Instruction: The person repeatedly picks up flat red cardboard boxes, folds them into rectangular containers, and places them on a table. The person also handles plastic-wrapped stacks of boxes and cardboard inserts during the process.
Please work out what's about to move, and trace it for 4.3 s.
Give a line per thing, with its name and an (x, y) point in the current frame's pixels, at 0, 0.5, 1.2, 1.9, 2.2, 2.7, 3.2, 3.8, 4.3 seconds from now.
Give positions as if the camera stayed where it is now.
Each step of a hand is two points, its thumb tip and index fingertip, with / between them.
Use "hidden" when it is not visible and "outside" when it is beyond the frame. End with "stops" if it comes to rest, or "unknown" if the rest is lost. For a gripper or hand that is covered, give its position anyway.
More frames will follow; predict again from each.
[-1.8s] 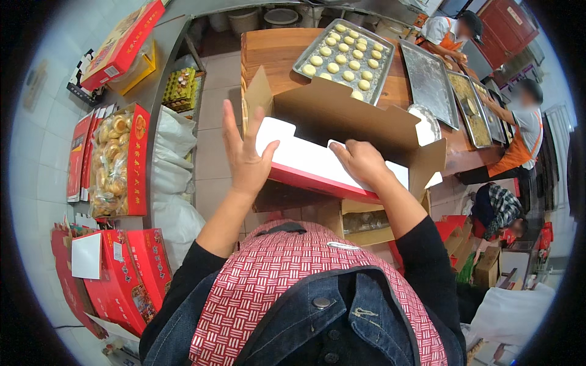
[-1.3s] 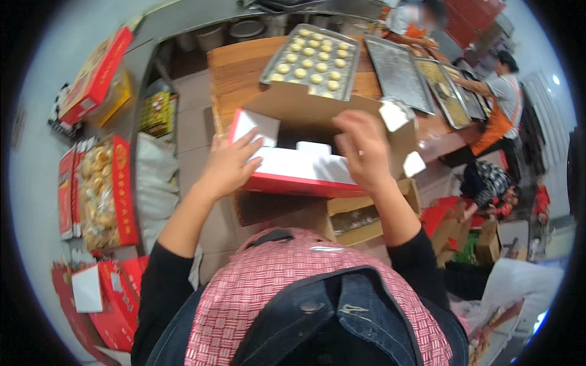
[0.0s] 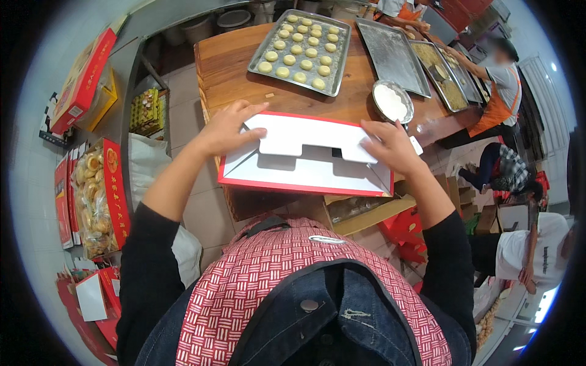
red cardboard gift box: (307, 154) (308, 157) (296, 119) (308, 198) (386, 263) (459, 224) (448, 223) stops
left hand: (259, 132)/(263, 110) (217, 100)/(221, 94) (201, 150)/(219, 140) (263, 134)/(274, 141) (377, 179)/(387, 194) (377, 265)/(374, 264) (390, 260)/(389, 263) (418, 277)/(415, 279) (411, 283)/(407, 282)
right hand: (364, 145)/(366, 126) (389, 118)/(382, 110) (404, 133)/(376, 127) (361, 240)/(363, 239) (368, 316)/(375, 314) (446, 252)/(444, 250) (424, 253)/(420, 250) (462, 303)/(465, 299) (457, 317)/(460, 317)

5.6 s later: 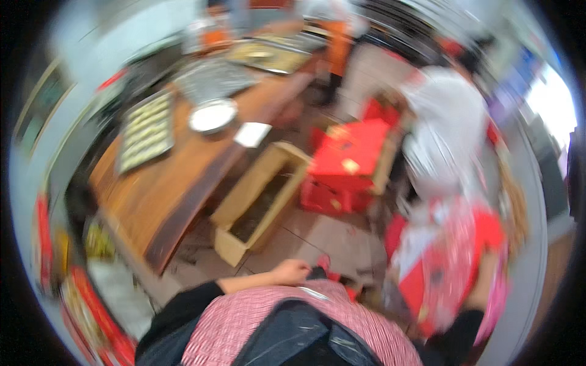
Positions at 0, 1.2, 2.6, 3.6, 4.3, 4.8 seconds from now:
red cardboard gift box: hidden (485, 218) (494, 236) (480, 245) (454, 234) (438, 227)
clear plastic bag of flat red boxes: (444, 261) (456, 240) (443, 248) (443, 242) (461, 237) (476, 238)
left hand: (308, 272)/(308, 272) (460, 206)/(474, 186) (439, 187)/(448, 180) (442, 180)/(445, 178) (475, 194)/(468, 184) (455, 181)/(453, 162)
right hand: (482, 248)/(483, 247) (498, 236)/(499, 233) (516, 264)/(519, 258) (526, 280)/(525, 279) (462, 253)/(465, 250) (470, 259)/(482, 247)

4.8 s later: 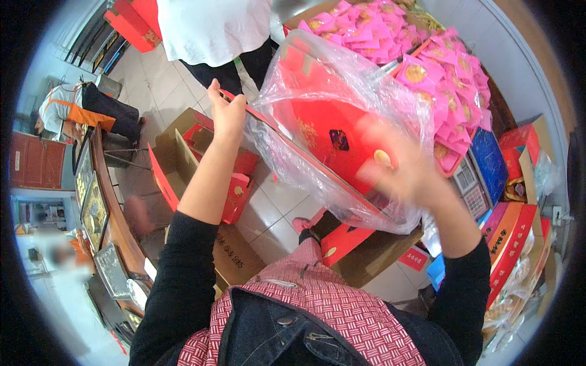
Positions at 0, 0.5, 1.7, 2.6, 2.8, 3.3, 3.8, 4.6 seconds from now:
red cardboard gift box: (298, 151) (290, 154) hidden outside outside outside outside outside
clear plastic bag of flat red boxes: (343, 133) (348, 142) (323, 192) outside stops
left hand: (241, 96)/(218, 81) (223, 94)/(209, 75) unknown
right hand: (368, 172)/(370, 126) (384, 245)/(388, 229) (317, 111)/(316, 95) outside outside outside outside (141, 361)/(129, 346)

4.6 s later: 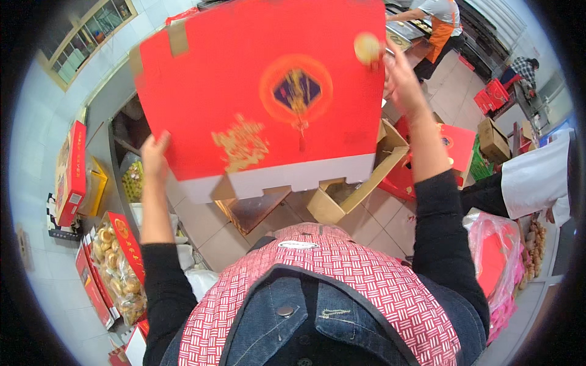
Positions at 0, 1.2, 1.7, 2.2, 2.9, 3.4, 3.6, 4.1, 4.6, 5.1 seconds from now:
red cardboard gift box: (266, 101) (250, 142) (250, 128) (224, 118) (225, 145) (238, 142) (251, 138) (255, 134) (261, 133) (261, 139)
left hand: (168, 137)/(171, 131) (160, 176)/(164, 168) (193, 124)/(208, 113) (264, 182)/(216, 154) (194, 227)/(198, 201) (193, 160)/(169, 144) (243, 149)/(227, 131) (234, 146)/(228, 137) (190, 152)/(197, 124) (210, 149)/(212, 136)
right hand: (382, 65)/(382, 54) (333, 86)/(329, 86) (299, 118)/(298, 113) (261, 173)/(270, 131) (271, 69)/(280, 54) (316, 124)/(295, 92) (325, 131)/(314, 100) (256, 172)/(248, 123) (316, 122)/(329, 93) (309, 131)/(324, 89)

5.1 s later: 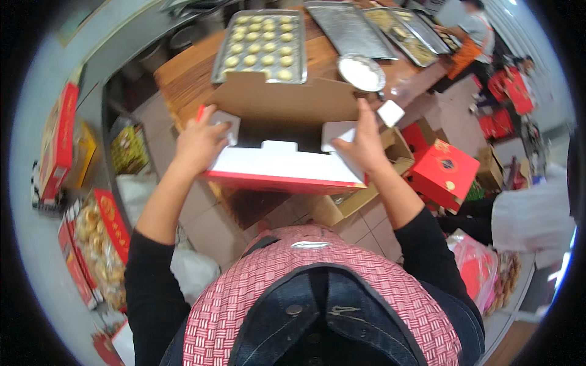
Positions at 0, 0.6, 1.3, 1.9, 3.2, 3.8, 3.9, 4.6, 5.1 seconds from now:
red cardboard gift box: (284, 142) (271, 153) (282, 173) (278, 177) (285, 182) (395, 267) (403, 269) (426, 253) (421, 247)
stack of flat red boxes with yellow cord handles: hidden hidden hidden hidden (492, 130) (492, 130) (492, 130) (492, 175) (495, 185)
left hand: (221, 143)/(226, 128) (216, 135)/(220, 104) (237, 157)/(231, 132) (199, 135)/(211, 131) (207, 159)/(224, 163) (364, 236)/(356, 230) (368, 237)/(359, 231) (469, 159)/(452, 145) (467, 159)/(459, 147)
right hand: (336, 140)/(363, 100) (339, 150)/(348, 116) (325, 164)/(329, 130) (349, 137)/(348, 136) (344, 226)/(345, 223) (382, 307)/(383, 304) (390, 302)/(389, 299) (404, 273)/(398, 269) (459, 224)/(455, 217)

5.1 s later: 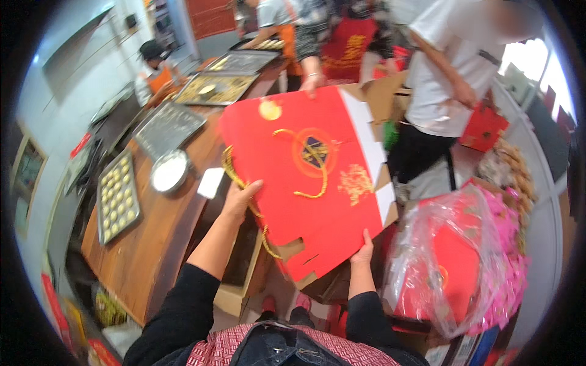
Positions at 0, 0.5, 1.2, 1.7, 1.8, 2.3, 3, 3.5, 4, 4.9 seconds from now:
stack of flat red boxes with yellow cord handles: (307, 178) (242, 228) (94, 296) (71, 311) stops
red cardboard gift box with yellow cord handle: hidden hidden (162, 296) (149, 293) (140, 287) (131, 287) (60, 288) (66, 288) (66, 298) (94, 301)
left hand: (260, 180)/(256, 169) (239, 283)/(242, 257) (141, 336)/(145, 336) (119, 305)/(124, 310) (113, 300)/(118, 304) (123, 310)/(121, 306) (91, 342)/(88, 339) (100, 326)/(93, 316) (67, 327)/(69, 319) (79, 332)/(79, 321)
right hand: (371, 227)/(364, 221) (386, 247)/(389, 239) (185, 258)/(192, 252) (177, 254)/(186, 258) (165, 251)/(174, 254) (139, 272)/(142, 259) (81, 302)/(79, 276) (84, 308)/(72, 293) (88, 302)/(80, 292) (109, 265)/(121, 234)

